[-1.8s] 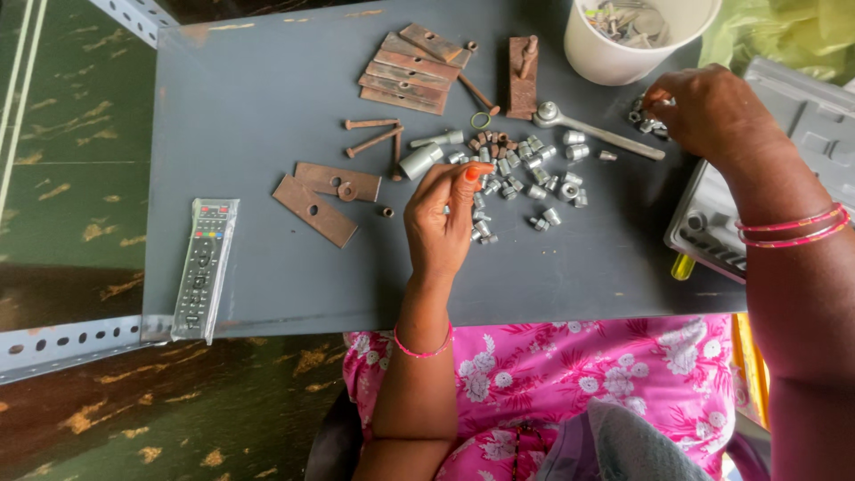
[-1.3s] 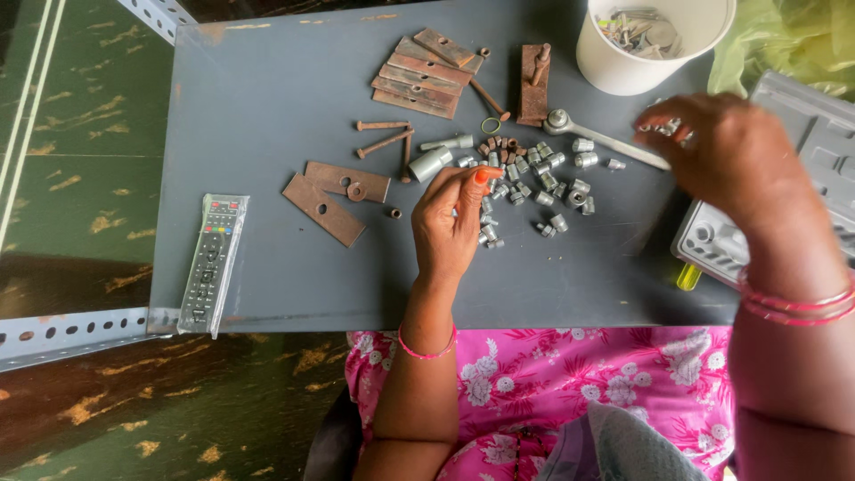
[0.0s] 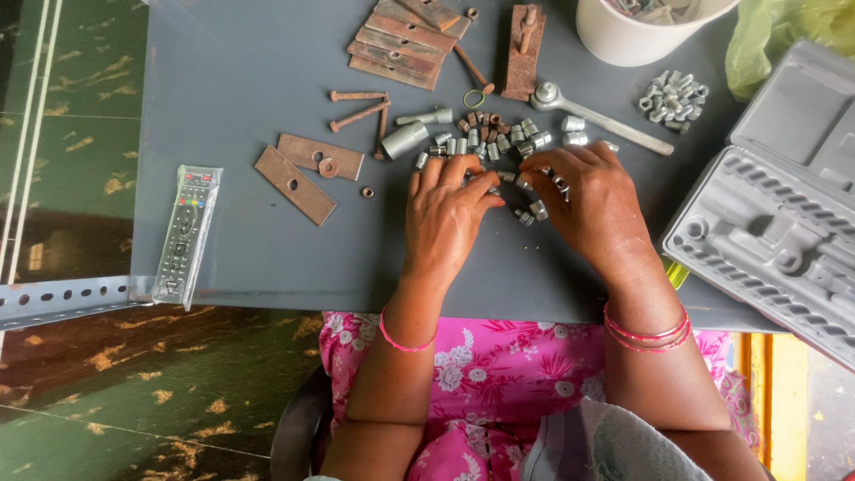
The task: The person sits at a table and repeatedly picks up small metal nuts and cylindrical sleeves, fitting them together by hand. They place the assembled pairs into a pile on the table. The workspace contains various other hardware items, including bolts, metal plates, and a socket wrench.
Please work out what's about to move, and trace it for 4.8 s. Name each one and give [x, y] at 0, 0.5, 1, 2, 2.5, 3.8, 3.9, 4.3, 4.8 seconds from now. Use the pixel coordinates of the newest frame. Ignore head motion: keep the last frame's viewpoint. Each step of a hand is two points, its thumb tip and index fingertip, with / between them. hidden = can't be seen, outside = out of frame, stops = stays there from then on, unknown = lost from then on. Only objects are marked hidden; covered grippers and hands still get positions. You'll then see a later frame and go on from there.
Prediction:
short silver bolt: hidden [485, 176] [496, 179] [497, 182] [499, 186] [491, 189] [491, 182] [492, 188] [488, 189]
left hand: [501, 200]/[495, 178] [477, 177]/[486, 161] [488, 179]/[492, 159] [489, 191]/[489, 179] [497, 184]/[496, 184] [479, 173]/[488, 194] [483, 187]/[491, 173] [483, 178]/[490, 192] [476, 176]/[489, 187]
right hand: [533, 181]/[532, 168] [495, 217]/[495, 167] [504, 193]/[505, 168] [508, 191]/[506, 168] [506, 196]/[502, 171] [503, 197]/[502, 173] [507, 188]/[505, 171] [505, 196]/[503, 172] [492, 209]/[501, 179]

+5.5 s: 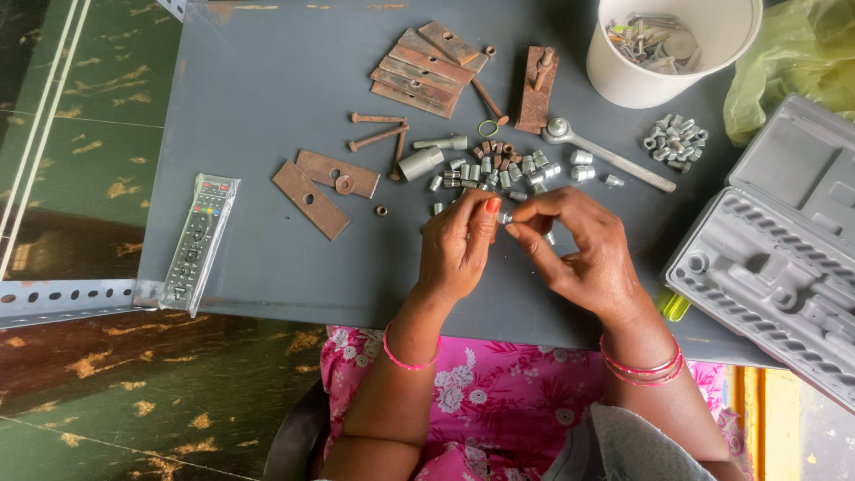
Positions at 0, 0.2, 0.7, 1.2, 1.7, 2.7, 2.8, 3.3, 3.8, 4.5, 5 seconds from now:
right hand: [511, 233]/[525, 214] [506, 238]/[524, 210] [506, 237]/[521, 213] [504, 238]/[521, 208] [507, 236]/[522, 207] [506, 250]/[535, 195] [507, 235]/[521, 196] [503, 238]/[517, 200] [506, 231]/[518, 202] [508, 230]/[520, 201] [514, 229]/[524, 196]

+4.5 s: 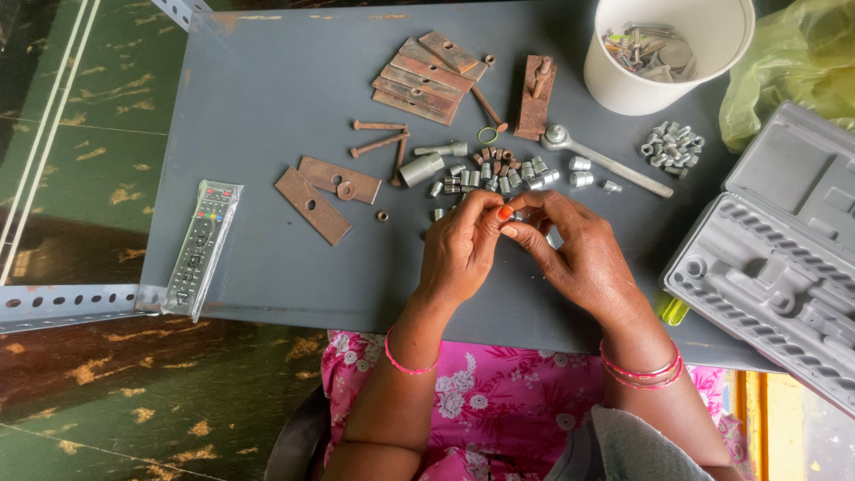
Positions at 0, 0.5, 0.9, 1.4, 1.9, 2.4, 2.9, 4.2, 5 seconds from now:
left hand: [506, 208]/[501, 205] [501, 203]/[496, 201] [497, 202]/[496, 202] [500, 202]/[499, 201] [505, 203]/[500, 199] [495, 199]/[491, 198] [506, 207]/[504, 191] [482, 202]/[483, 193] [468, 199]/[473, 196]
right hand: [506, 233]/[518, 206] [512, 232]/[521, 201] [520, 219]/[523, 209] [510, 242]/[530, 198] [514, 232]/[526, 204] [526, 218]/[537, 200] [521, 221]/[521, 194] [520, 218]/[518, 199] [700, 136]/[702, 134]

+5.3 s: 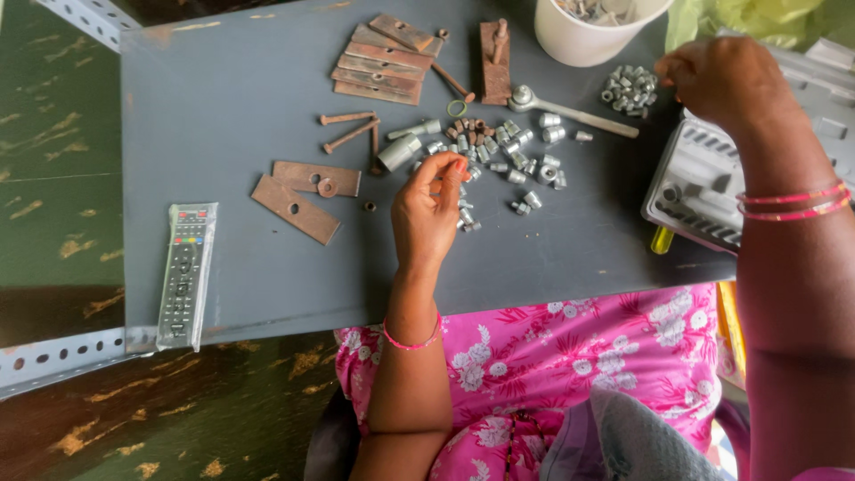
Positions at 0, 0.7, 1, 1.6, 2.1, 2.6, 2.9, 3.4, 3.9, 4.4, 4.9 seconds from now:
left hand: [460, 162]/[462, 160] [464, 182]/[463, 163] [469, 200]/[471, 177] [467, 197]/[478, 178] [479, 193]/[477, 183] [519, 168]/[518, 126] [531, 170]/[526, 127] [521, 174]/[528, 151] stops
right hand: [673, 52]/[664, 69] [547, 149]/[538, 138] [546, 159]/[540, 147] [541, 168]/[538, 155] [536, 171]/[534, 157] [539, 174]/[533, 163] [544, 171]/[534, 161] [544, 177]/[538, 161] [546, 179]/[537, 168] [544, 173]/[536, 163] [536, 178]/[528, 178]

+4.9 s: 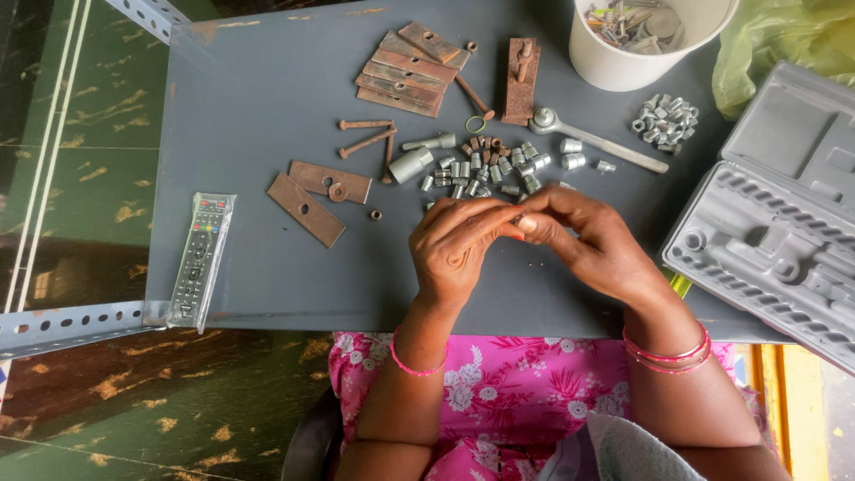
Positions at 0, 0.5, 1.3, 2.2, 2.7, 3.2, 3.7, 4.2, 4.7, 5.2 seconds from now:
short silver bolt: [516, 220] [512, 220] [517, 222] [512, 219] [514, 221] [516, 221] [518, 216] [514, 209] [503, 206] [512, 205]
left hand: [504, 218]/[511, 199] [502, 222]/[506, 199] [506, 222]/[511, 202] [499, 218]/[505, 197] [499, 219]/[507, 200] [501, 219]/[507, 200] [496, 217]/[507, 196] [500, 207]/[504, 188] [495, 199]/[496, 180] [498, 199]/[489, 220]
right hand: [524, 221]/[517, 219] [536, 239]/[540, 192] [530, 220]/[525, 198] [542, 236]/[551, 183] [534, 225]/[526, 194] [537, 215]/[518, 202] [533, 229]/[527, 202] [534, 221]/[528, 202] [516, 237]/[524, 192] [514, 240]/[517, 215]

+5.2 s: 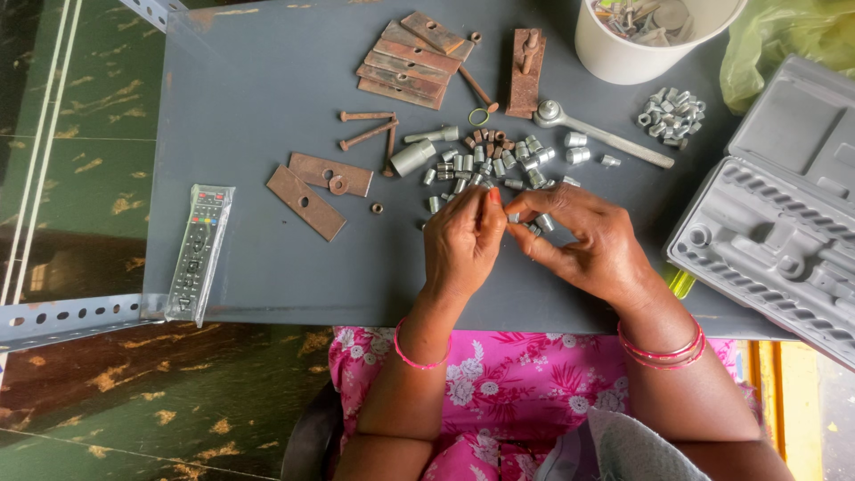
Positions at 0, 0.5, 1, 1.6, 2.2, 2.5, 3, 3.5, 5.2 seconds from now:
short silver bolt: [514, 197] [522, 197] [518, 198] [513, 198] [512, 193] [509, 203] [570, 174] hidden hidden
small silver hex nut: [514, 218] [536, 201] [520, 219] [528, 201] [524, 197] [517, 197] [574, 171] hidden hidden
left hand: [500, 191]/[490, 213] [520, 211]/[519, 181] [509, 199]/[498, 221] [508, 204]/[514, 188] [500, 195]/[503, 195] [504, 212]/[505, 223] [488, 199]/[494, 201] [486, 195]/[485, 196] outside
right hand: [516, 233]/[519, 207] [531, 214]/[540, 189] [517, 234]/[524, 208] [525, 214]/[533, 192] [522, 214]/[521, 185] [521, 213]/[517, 185] [586, 198]/[580, 173] [663, 107]/[693, 98] [584, 185]/[593, 173]

